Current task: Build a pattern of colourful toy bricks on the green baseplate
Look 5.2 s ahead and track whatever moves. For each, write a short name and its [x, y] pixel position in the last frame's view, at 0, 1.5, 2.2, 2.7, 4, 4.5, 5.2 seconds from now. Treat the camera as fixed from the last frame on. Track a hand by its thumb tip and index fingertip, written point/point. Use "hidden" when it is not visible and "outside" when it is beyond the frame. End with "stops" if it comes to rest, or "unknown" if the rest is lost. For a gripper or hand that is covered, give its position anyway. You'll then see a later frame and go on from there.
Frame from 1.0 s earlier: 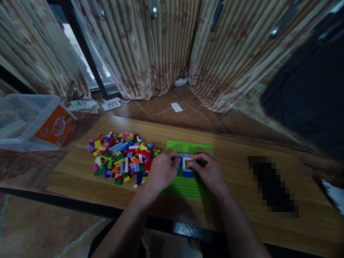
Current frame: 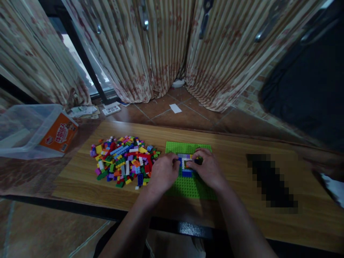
left hand: [177, 162]/[179, 160] [189, 168]/[188, 168] [148, 140]/[151, 139] [107, 135]/[107, 135] [123, 136]/[123, 137] [123, 137]/[124, 136] [127, 141]/[129, 141]
right hand: [187, 161]/[191, 160] [196, 155]/[195, 155] [168, 168]/[166, 166] [139, 192]/[140, 181] [177, 157]/[173, 154] [160, 169]/[156, 168] [162, 165]/[157, 163]

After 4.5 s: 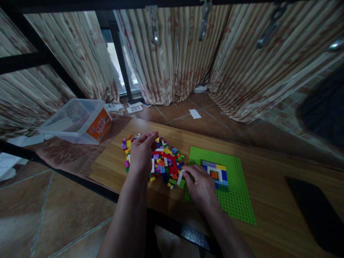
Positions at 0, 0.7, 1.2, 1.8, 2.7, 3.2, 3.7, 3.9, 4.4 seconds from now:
left hand: [159, 135]/[158, 135] [159, 139]/[160, 139] [183, 157]/[186, 155] [196, 156]/[201, 157] [209, 167]/[215, 160] [208, 167]/[214, 163] [208, 168]/[214, 164] [211, 168]/[216, 166] [212, 168]/[216, 166]
right hand: [185, 171]/[180, 170] [188, 168]/[182, 165] [198, 164]/[192, 162] [225, 160]/[220, 158] [218, 170]/[214, 170] [217, 169]/[214, 169] [221, 167]/[217, 167] [222, 166]/[218, 167] [219, 167]/[216, 167]

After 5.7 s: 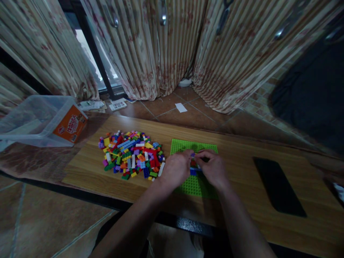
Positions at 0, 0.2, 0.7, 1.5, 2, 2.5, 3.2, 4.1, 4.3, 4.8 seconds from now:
left hand: [190, 159]/[194, 157] [190, 159]/[195, 156] [183, 154]/[187, 148] [152, 139]/[154, 134] [149, 138]/[151, 134] [148, 140]/[152, 137] [145, 139]/[150, 138] [147, 140]/[151, 139] [147, 140]/[151, 139] [152, 141]/[156, 140]
right hand: [196, 156]/[194, 158] [196, 157]/[194, 159] [196, 158]/[193, 160] [207, 148]/[205, 149] [167, 169]/[162, 169] [162, 162]/[158, 159] [167, 156]/[159, 154] [160, 159]/[158, 158] [159, 157]/[158, 159] [194, 150]/[191, 149]

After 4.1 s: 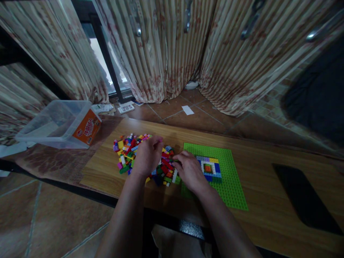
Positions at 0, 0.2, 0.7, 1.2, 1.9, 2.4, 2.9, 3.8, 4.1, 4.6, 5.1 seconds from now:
left hand: [162, 143]/[165, 143] [162, 143]/[165, 142] [167, 145]/[170, 143] [193, 161]/[199, 161] [201, 170]/[206, 172] [202, 170]/[207, 175] [201, 170]/[207, 172] [201, 171]/[206, 173] [201, 170]/[206, 171] [199, 169]/[204, 168] [162, 145]/[166, 143]
right hand: [174, 163]/[171, 161] [172, 161]/[171, 163] [211, 154]/[207, 153] [211, 170]/[208, 171] [211, 171]/[208, 171] [215, 169]/[213, 170] [214, 169]/[213, 170] [209, 169]/[212, 170] [209, 169]/[211, 170] [212, 167]/[214, 169] [224, 157]/[221, 162]

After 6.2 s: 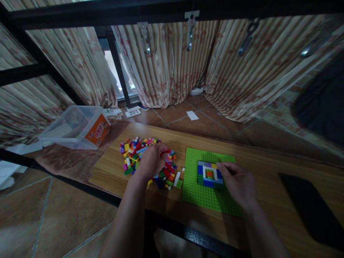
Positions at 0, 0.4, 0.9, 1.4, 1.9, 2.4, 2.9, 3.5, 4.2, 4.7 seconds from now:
small magenta brick: hidden hidden hidden hidden [186, 153] [204, 165] [213, 163] [210, 165] [208, 166] [202, 165]
left hand: [165, 155]/[169, 155] [158, 155]/[163, 151] [159, 157]/[167, 151] [169, 159]/[168, 157] [183, 157]/[184, 156] [208, 169]/[206, 168] [215, 167]/[214, 165] [213, 170]/[214, 165] [215, 171]/[210, 168] [212, 168]/[206, 167]
right hand: [218, 164]/[216, 168] [217, 164]/[215, 168] [216, 164]/[215, 169] [216, 165]/[214, 169] [220, 161]/[218, 166] [210, 166]/[207, 165] [214, 165]/[211, 167] [215, 164]/[211, 165] [211, 167]/[209, 169] [207, 167]/[207, 170]

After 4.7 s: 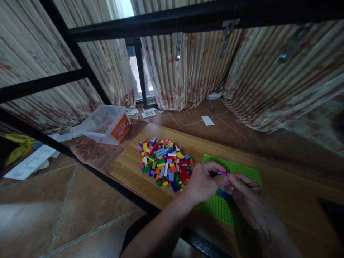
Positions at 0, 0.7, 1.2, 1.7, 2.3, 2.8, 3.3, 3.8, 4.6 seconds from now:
small magenta brick: [223, 173] [189, 162] [185, 165] [192, 168] [190, 173] [193, 170] [193, 170] [192, 170] hidden
left hand: [236, 179]/[228, 176] [189, 166]/[196, 168] [183, 164]/[193, 166] [188, 167]/[196, 170] [188, 168]/[192, 172] [154, 154]/[153, 152] [158, 161]/[159, 159] [161, 157]/[165, 156] [160, 167]/[165, 166]
right hand: [230, 177]/[228, 180] [202, 172]/[200, 173] [193, 172]/[191, 170] [192, 171]/[190, 169] [193, 173]/[189, 173] [194, 173]/[190, 172] [193, 173]/[190, 172] [192, 173]/[189, 172] [183, 177]/[180, 172]

